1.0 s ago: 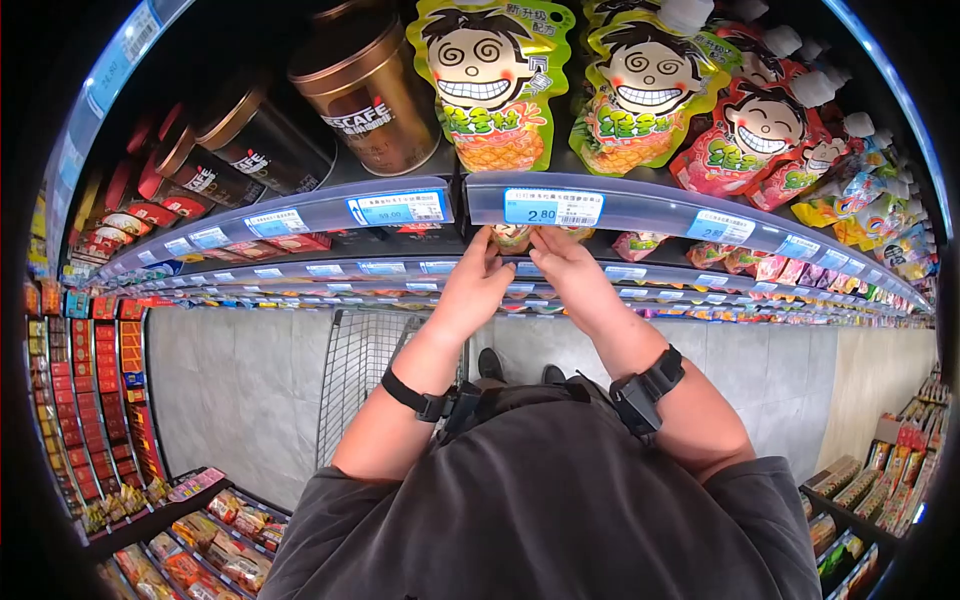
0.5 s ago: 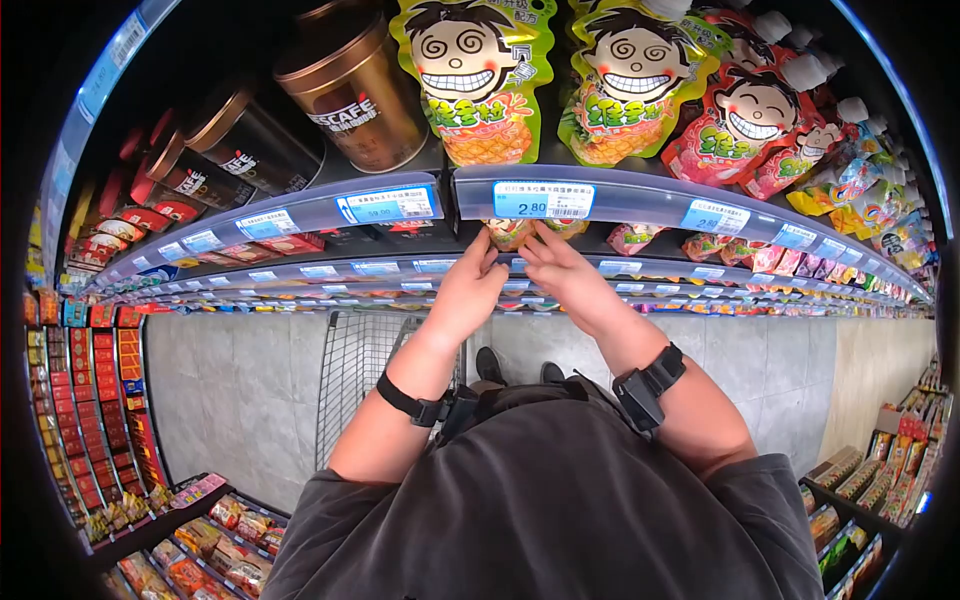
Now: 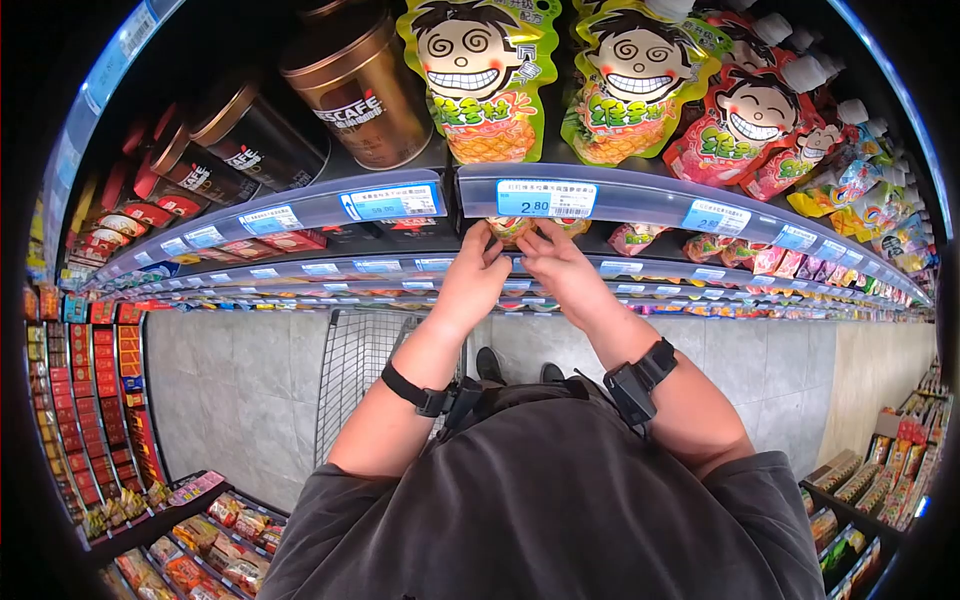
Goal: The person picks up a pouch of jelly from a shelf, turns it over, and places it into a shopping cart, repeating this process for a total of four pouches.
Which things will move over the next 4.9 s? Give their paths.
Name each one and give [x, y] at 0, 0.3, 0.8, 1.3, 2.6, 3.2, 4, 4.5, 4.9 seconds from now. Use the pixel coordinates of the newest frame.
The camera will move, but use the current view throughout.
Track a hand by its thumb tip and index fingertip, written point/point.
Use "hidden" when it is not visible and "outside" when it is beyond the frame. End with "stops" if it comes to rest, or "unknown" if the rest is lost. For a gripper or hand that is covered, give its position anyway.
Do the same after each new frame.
metal wire shopping cart: [362, 372] [362, 372] [362, 372] [362, 372] [362, 372] [378, 475] [413, 453] [452, 456] [471, 446]
left hand: [504, 261]/[493, 219] [503, 253]/[492, 214] [491, 255]/[474, 220] [476, 267]/[479, 240] [423, 587]/[432, 572] [446, 537]/[437, 523] [489, 545]/[475, 527] [539, 538]/[525, 523] [558, 531]/[543, 513]
right hand: [529, 264]/[533, 220] [526, 261]/[531, 217] [537, 271]/[538, 236] [500, 447]/[503, 438] outside [601, 540]/[592, 524] [708, 555]/[707, 545] [725, 574]/[725, 567] [727, 571]/[727, 563]

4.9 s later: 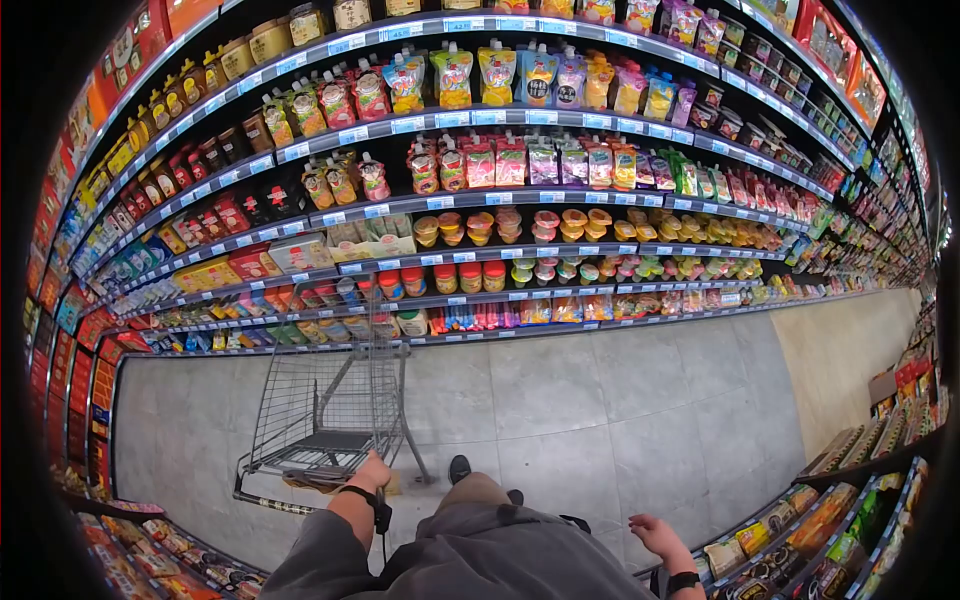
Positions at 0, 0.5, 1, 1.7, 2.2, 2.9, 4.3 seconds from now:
left hand: [383, 470]/[372, 451] [386, 463]/[379, 447] [377, 341]/[389, 321] [694, 255]/[684, 234] [645, 266]/[663, 257] [494, 319]/[502, 292] [403, 187]/[405, 171]
right hand: [633, 529]/[631, 521] [618, 439]/[613, 428] [598, 401]/[592, 394] [673, 350]/[665, 346] [685, 355]/[677, 351] [659, 343]/[650, 341] [520, 215]/[510, 211]

